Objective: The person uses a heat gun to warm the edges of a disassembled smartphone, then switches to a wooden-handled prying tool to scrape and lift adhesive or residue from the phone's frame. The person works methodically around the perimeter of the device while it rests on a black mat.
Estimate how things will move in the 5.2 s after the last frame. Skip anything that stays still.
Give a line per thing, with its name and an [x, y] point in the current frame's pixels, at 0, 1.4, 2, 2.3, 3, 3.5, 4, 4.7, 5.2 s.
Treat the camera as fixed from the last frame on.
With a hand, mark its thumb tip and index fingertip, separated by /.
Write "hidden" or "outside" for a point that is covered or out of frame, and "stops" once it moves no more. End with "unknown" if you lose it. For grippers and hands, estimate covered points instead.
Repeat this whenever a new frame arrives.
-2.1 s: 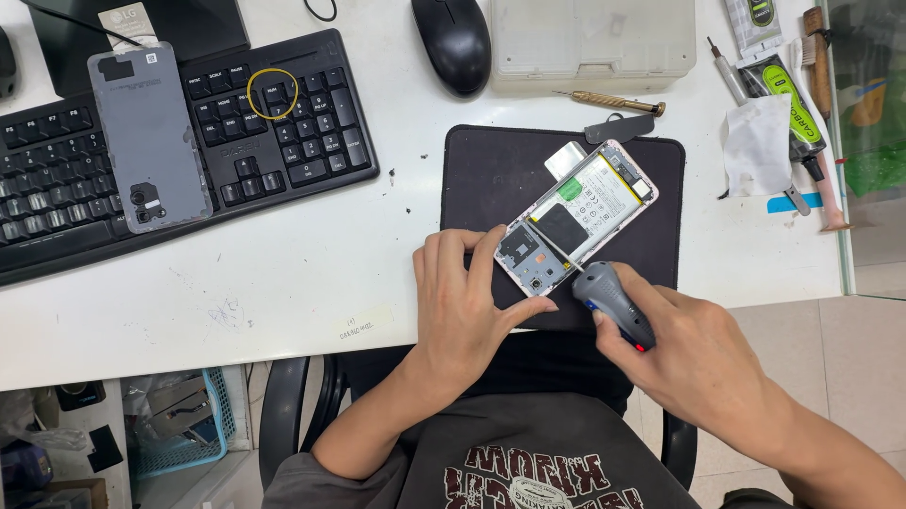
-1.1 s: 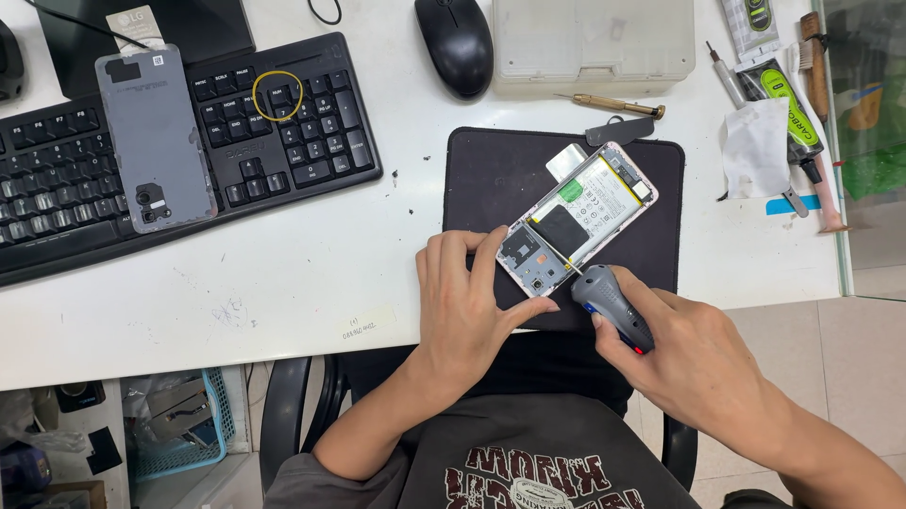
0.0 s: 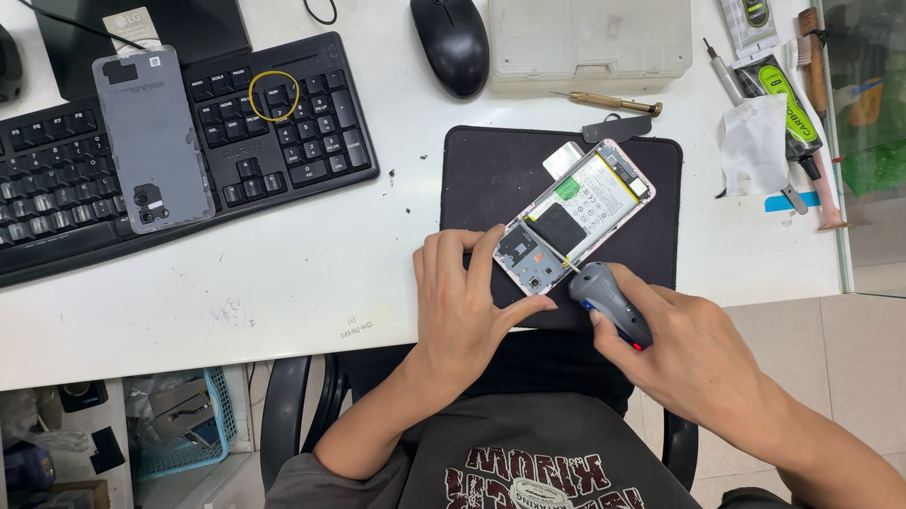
right hand: [587, 320]/[598, 266] [584, 324]/[593, 268] [586, 322]/[594, 272] [586, 321]/[595, 266] [598, 306]/[615, 258] [597, 308]/[614, 259] [601, 307]/[616, 262] [595, 322]/[607, 266] [600, 303]/[614, 256]

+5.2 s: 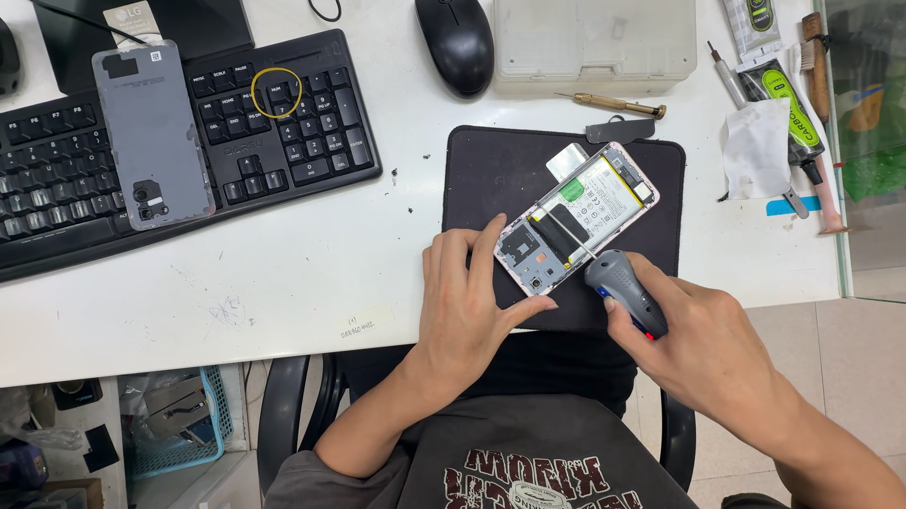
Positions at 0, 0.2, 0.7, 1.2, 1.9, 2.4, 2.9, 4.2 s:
opened smartphone: [576, 221] [576, 221] [576, 221] [579, 222] [583, 214] [583, 214] [583, 214] [592, 248]
gray and blue electric rotary tool: [626, 293] [625, 293] [625, 290] [633, 303] [583, 374] [608, 365] [697, 327] [767, 230]
left hand: [553, 309]/[498, 221] [553, 310]/[499, 222] [551, 309]/[498, 221] [550, 305]/[501, 213] [515, 299]/[523, 299] [355, 233]/[367, 250] [381, 209]/[374, 188] [545, 305]/[534, 205]
right hand: [604, 303]/[619, 257] [604, 304]/[617, 259] [605, 300]/[620, 254] [613, 317]/[626, 264] [587, 384]/[558, 337] [618, 379]/[589, 338] [696, 335]/[681, 297] [852, 99]/[846, 83]

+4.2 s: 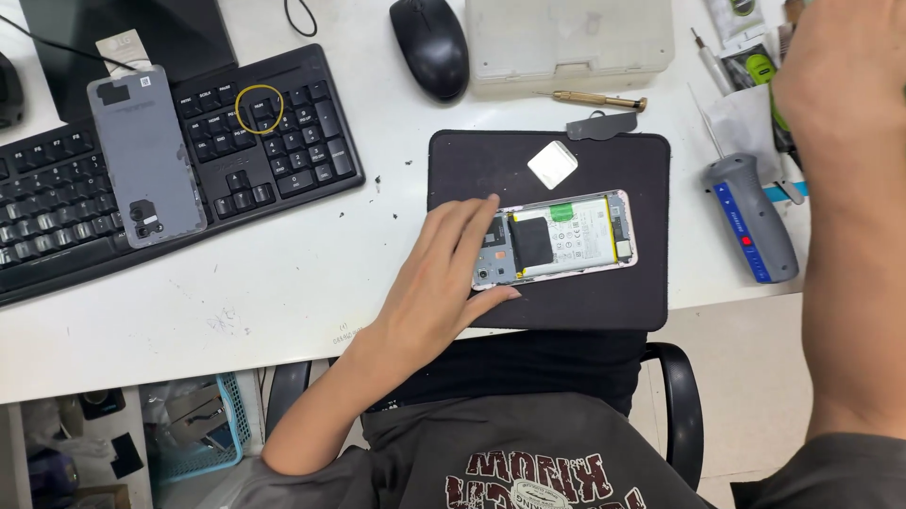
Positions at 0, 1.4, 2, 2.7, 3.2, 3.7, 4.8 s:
opened smartphone: [552, 239] [541, 217] stops
wooden-handled blade tool: hidden [599, 168] [592, 179] [579, 181] [589, 180] [577, 181] [577, 187]
small black rubber band: hidden [622, 180] [616, 194] [600, 197] [615, 196] [600, 196] [599, 201]
left hand: [513, 298]/[491, 200] [507, 283]/[508, 212] stops
right hand: [827, 58]/[819, 42] [602, 180]/[603, 173] [594, 191]/[598, 188] [576, 192]/[581, 189] [591, 186]/[597, 186] [578, 190]/[579, 188] [572, 195]/[581, 189]

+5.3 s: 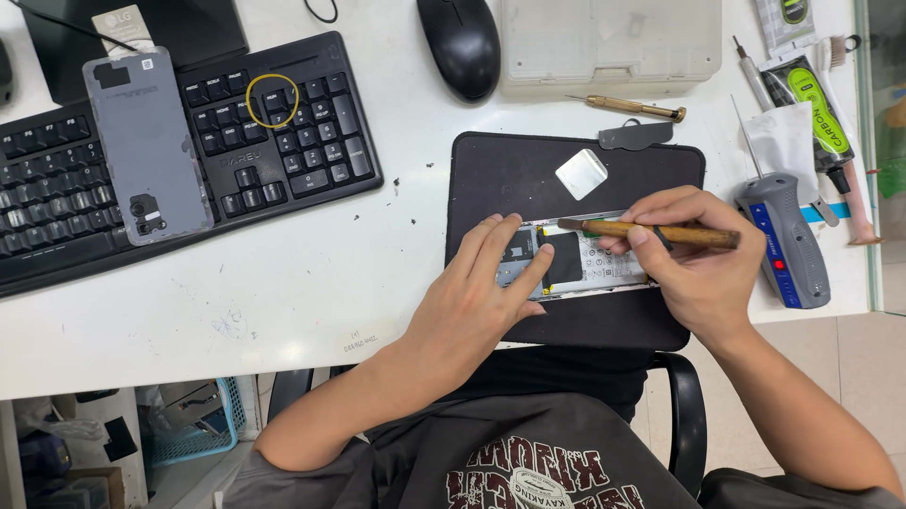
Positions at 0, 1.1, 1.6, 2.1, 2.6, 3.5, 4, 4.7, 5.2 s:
wooden-handled blade tool: [648, 232] [629, 244] [629, 240] [618, 239] [609, 237] [627, 239] [623, 237] [609, 237] [620, 240]
small black rubber band: [661, 236] [638, 251] [639, 246] [627, 245] [619, 243] [636, 245] [632, 242] [617, 244] [629, 246]
right hand: [638, 224]/[640, 224] [611, 241]/[617, 239] [612, 234]/[618, 236] [601, 234]/[610, 239] [593, 235]/[602, 235] [609, 234]/[617, 236] [604, 232]/[614, 234] [589, 238]/[594, 235] [604, 234]/[612, 236]

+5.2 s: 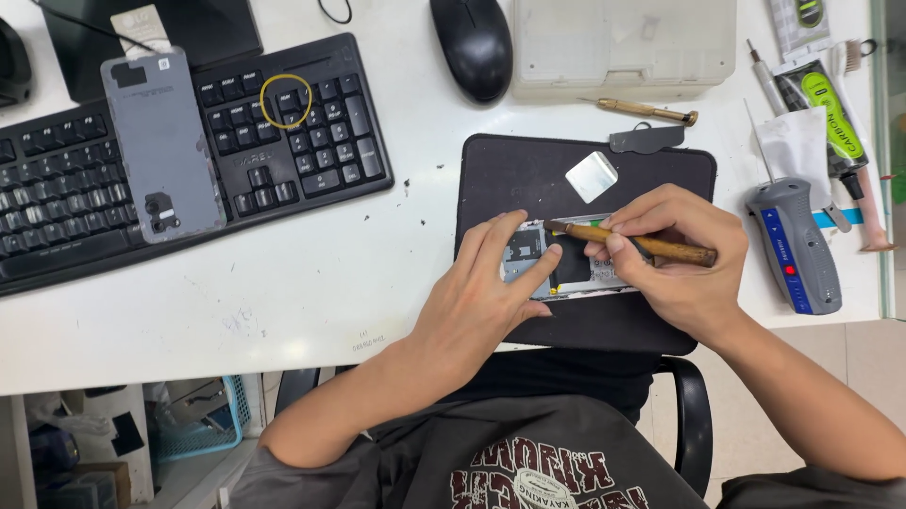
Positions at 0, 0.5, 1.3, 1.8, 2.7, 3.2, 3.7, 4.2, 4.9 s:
wooden-handled blade tool: [630, 242] [607, 240] [649, 210] [654, 208] [658, 209] [632, 232] [629, 251] [616, 213] [644, 185]
small black rubber band: [638, 247] [619, 246] hidden hidden hidden [643, 234] hidden hidden [750, 121]
left hand: [547, 317]/[558, 249] [545, 315]/[555, 251] [543, 226]/[533, 215] [531, 223]/[521, 220] [420, 187]/[427, 170] [494, 228]/[502, 198] [584, 278]/[627, 247] [545, 243]/[575, 215] [584, 210]/[587, 183]
right hand: [613, 235]/[622, 238] [591, 239]/[597, 239] [644, 194]/[643, 200] [641, 193]/[642, 196] [652, 194]/[650, 197] [612, 239]/[609, 203] [602, 263]/[605, 190] [640, 210]/[629, 198] [669, 223]/[676, 151]

